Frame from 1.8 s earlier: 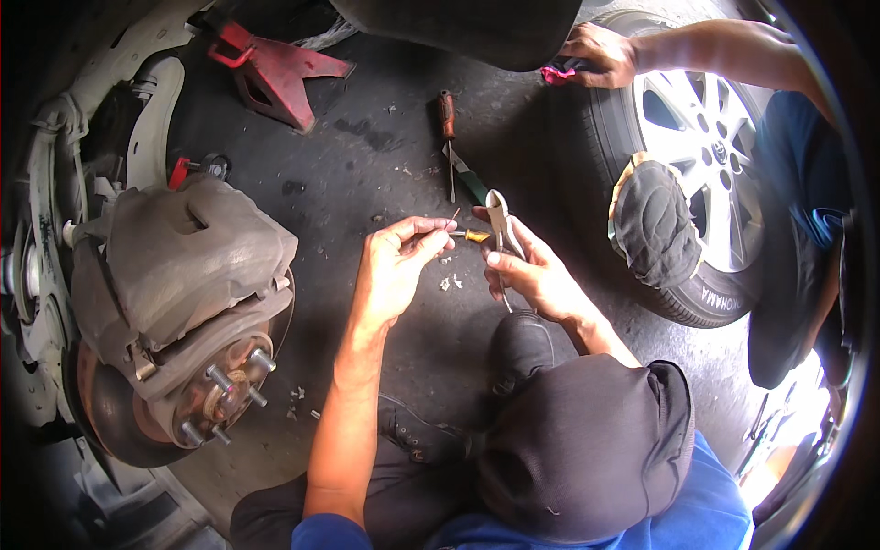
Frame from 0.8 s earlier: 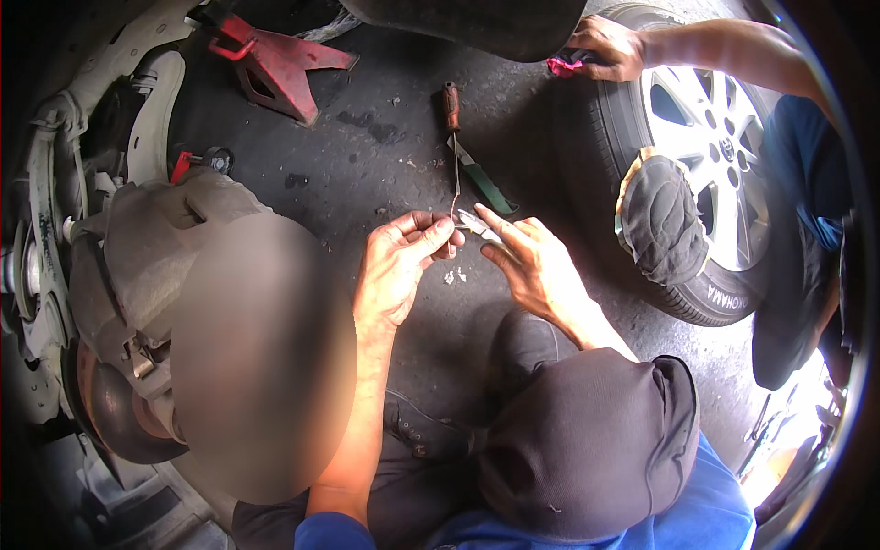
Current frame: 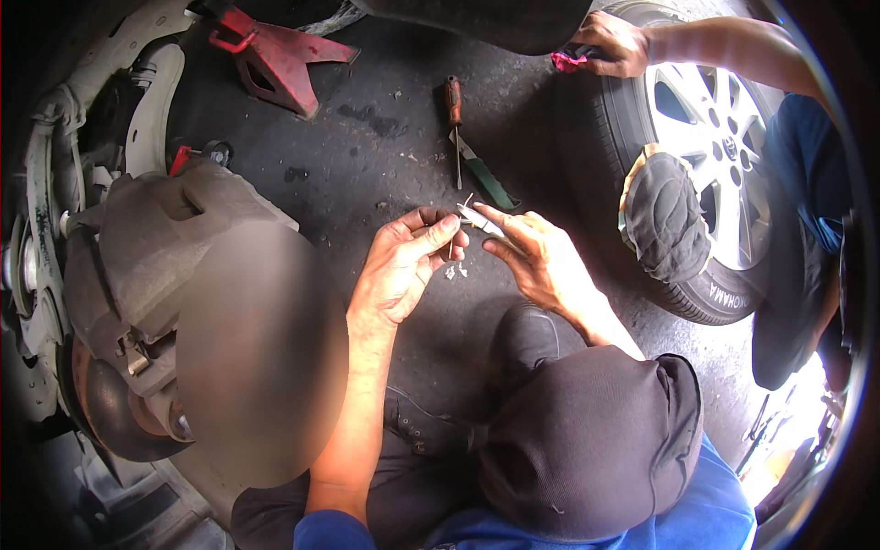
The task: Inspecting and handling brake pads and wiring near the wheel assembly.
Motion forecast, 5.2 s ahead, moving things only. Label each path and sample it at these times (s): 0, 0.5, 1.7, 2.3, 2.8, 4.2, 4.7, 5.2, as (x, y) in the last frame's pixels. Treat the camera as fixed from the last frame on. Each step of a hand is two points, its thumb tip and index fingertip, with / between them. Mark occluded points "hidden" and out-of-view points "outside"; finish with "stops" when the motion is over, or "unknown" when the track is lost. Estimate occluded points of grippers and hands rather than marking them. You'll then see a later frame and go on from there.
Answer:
silver metal pliers: (484, 224) (484, 224) (484, 224) (484, 226) (487, 226) (492, 221) (494, 219) (463, 219)
short thin copper wire: (461, 213) (463, 211) (462, 209) (462, 209) (464, 207) (471, 203) (472, 200) (443, 200)
right hand: (488, 250)/(479, 203) (490, 249)/(481, 203) (493, 248)/(483, 201) (490, 247)/(481, 202) (492, 247)/(483, 201) (498, 239)/(488, 191) (498, 236)/(488, 187) (490, 243)/(476, 199)

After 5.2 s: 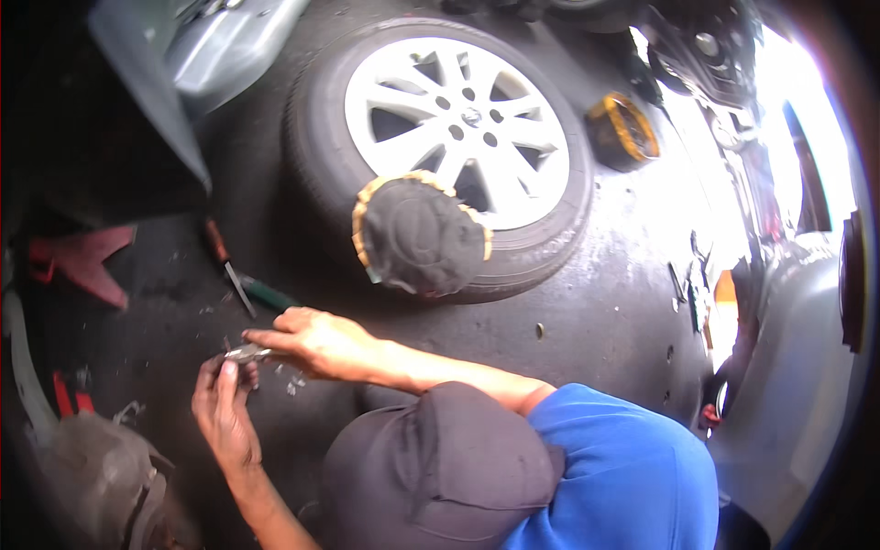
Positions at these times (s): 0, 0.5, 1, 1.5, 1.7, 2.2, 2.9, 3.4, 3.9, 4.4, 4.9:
silver metal pliers: (253, 353) (252, 353) (248, 354) (273, 345) (272, 345) (273, 345) (273, 344) (277, 342) (300, 256) (279, 350) (311, 381)
short thin copper wire: (227, 349) (223, 349) (217, 349) (240, 344) (239, 344) (241, 345) (243, 341) (244, 338) (259, 352) (241, 349) (233, 352)
left hand: (227, 361)/(234, 353) (222, 361)/(228, 355) (218, 361)/(224, 356) (231, 361)/(240, 357) (231, 362)/(241, 358) (234, 362)/(242, 358) (240, 361)/(244, 359) (243, 361)/(245, 355) (264, 366)/(274, 366) (242, 371)/(254, 365) (238, 370)/(245, 364)
right hand: (288, 357)/(250, 332) (283, 359)/(249, 330) (288, 363)/(247, 333) (292, 351)/(250, 324) (292, 351)/(249, 323) (293, 351)/(251, 323) (297, 350)/(256, 329) (299, 352)/(267, 323) (297, 287)/(295, 278) (287, 362)/(263, 333) (329, 384)/(321, 371)

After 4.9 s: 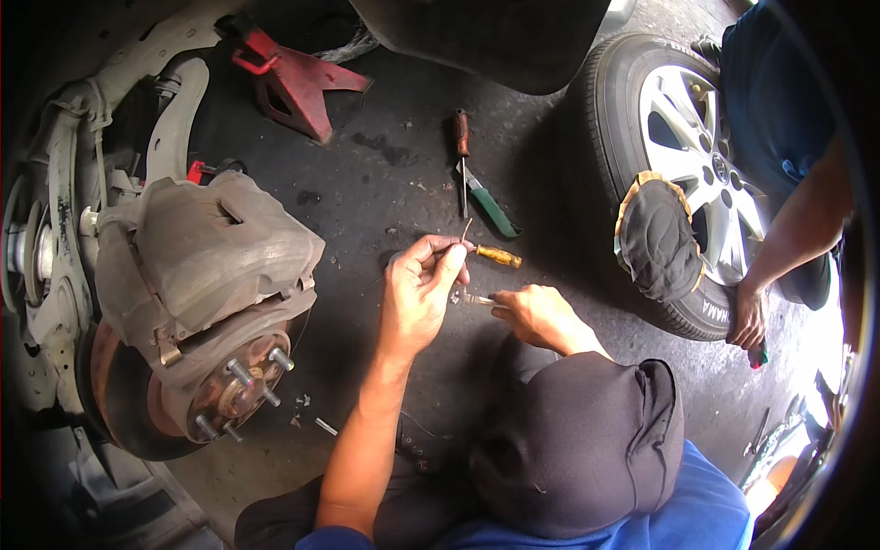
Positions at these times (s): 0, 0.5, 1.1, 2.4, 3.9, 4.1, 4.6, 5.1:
silver metal pliers: (484, 301) (493, 255) stops
left hand: (460, 249)/(467, 248) (461, 253)/(462, 247) (459, 254)/(454, 244) (459, 253)/(453, 249) (439, 235)/(454, 227) (459, 250)/(456, 238) (458, 253)/(454, 244) (461, 253)/(461, 245)
right hand: (498, 314)/(497, 298) (502, 281)/(498, 245) (500, 279)/(495, 235) (498, 277)/(495, 230) (499, 274)/(496, 234) (498, 276)/(494, 236) (500, 276)/(495, 231) (500, 275)/(496, 226)

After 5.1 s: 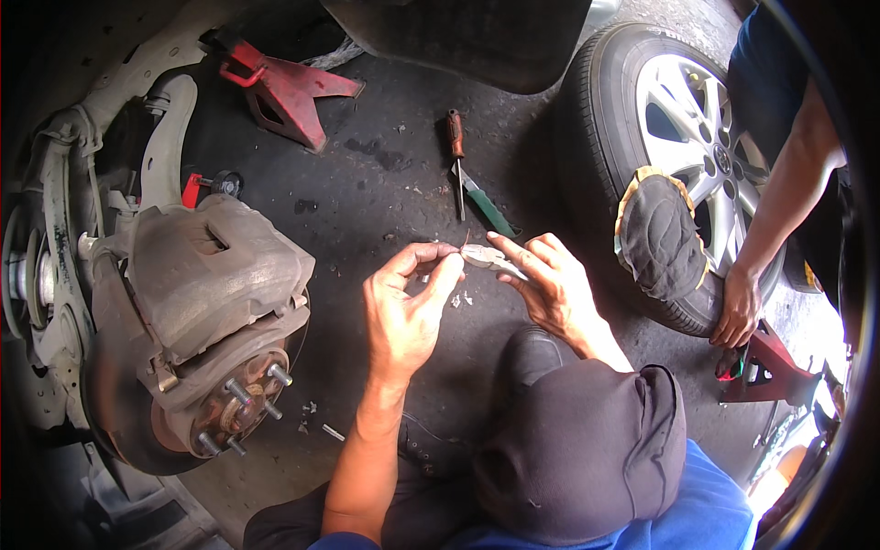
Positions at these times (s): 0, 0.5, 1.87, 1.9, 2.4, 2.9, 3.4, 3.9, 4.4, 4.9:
left hand: (455, 262)/(456, 253) (452, 262)/(453, 254) (441, 264)/(458, 262) (441, 266)/(460, 264) (455, 262)/(458, 255) (460, 265)/(457, 256) (457, 263)/(458, 254) (451, 265)/(460, 263) (450, 260)/(464, 266) (445, 269)/(460, 274)
right hand: (498, 280)/(491, 231) (498, 280)/(489, 233) (504, 284)/(489, 236) (504, 285)/(488, 237) (505, 282)/(491, 236) (506, 277)/(494, 233) (511, 279)/(494, 234) (512, 269)/(489, 233) (512, 279)/(498, 246) (505, 283)/(492, 254)

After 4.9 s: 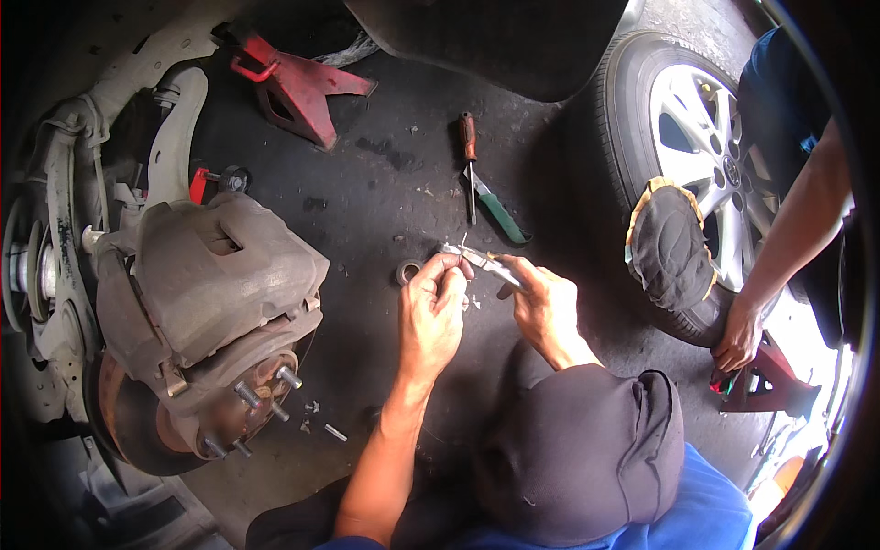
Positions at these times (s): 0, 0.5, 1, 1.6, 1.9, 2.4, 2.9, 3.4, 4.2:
silver metal pliers: (494, 267) (487, 309) (484, 327) stops
short thin copper wire: (462, 245) (466, 250) (481, 263) (492, 261) (492, 268) (490, 259) (483, 261) (488, 262) (483, 256)
left hand: (457, 274)/(472, 279) (468, 271)/(477, 270) (481, 275)/(481, 271) (484, 275)/(484, 271) (473, 266)/(498, 272) (480, 273)/(478, 268) (469, 270)/(472, 264) (475, 267)/(482, 267) (468, 269)/(469, 256)
right hand: (515, 288)/(503, 259) (499, 321)/(501, 308) (490, 259)/(487, 256) (501, 245)/(496, 260) (508, 243)/(504, 250) (517, 231)/(498, 230) (492, 270)/(494, 263) (500, 270)/(505, 259) (488, 266)/(492, 250)

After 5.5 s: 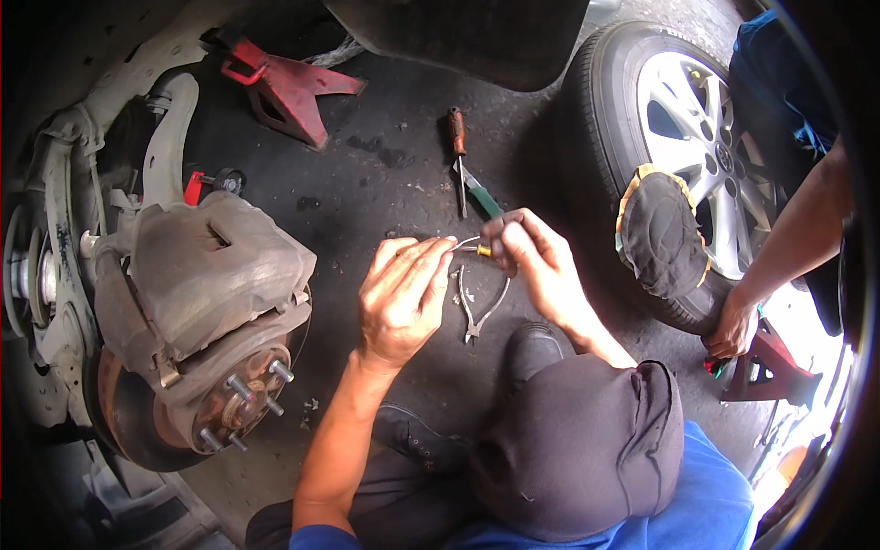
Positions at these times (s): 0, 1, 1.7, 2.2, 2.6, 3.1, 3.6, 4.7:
short thin copper wire: (465, 242) (455, 251) (472, 257) (473, 254) (243, 216) hidden hidden (191, 205)
left hand: (442, 257)/(450, 242) (453, 262)/(447, 240) (466, 280)/(461, 268) (442, 285)/(448, 243) (225, 306)/(207, 306) unknown
right hand: (492, 241)/(488, 237) (478, 251)/(476, 247) (489, 246)/(493, 260) (486, 245)/(492, 251) (262, 159)/(311, 179) unknown

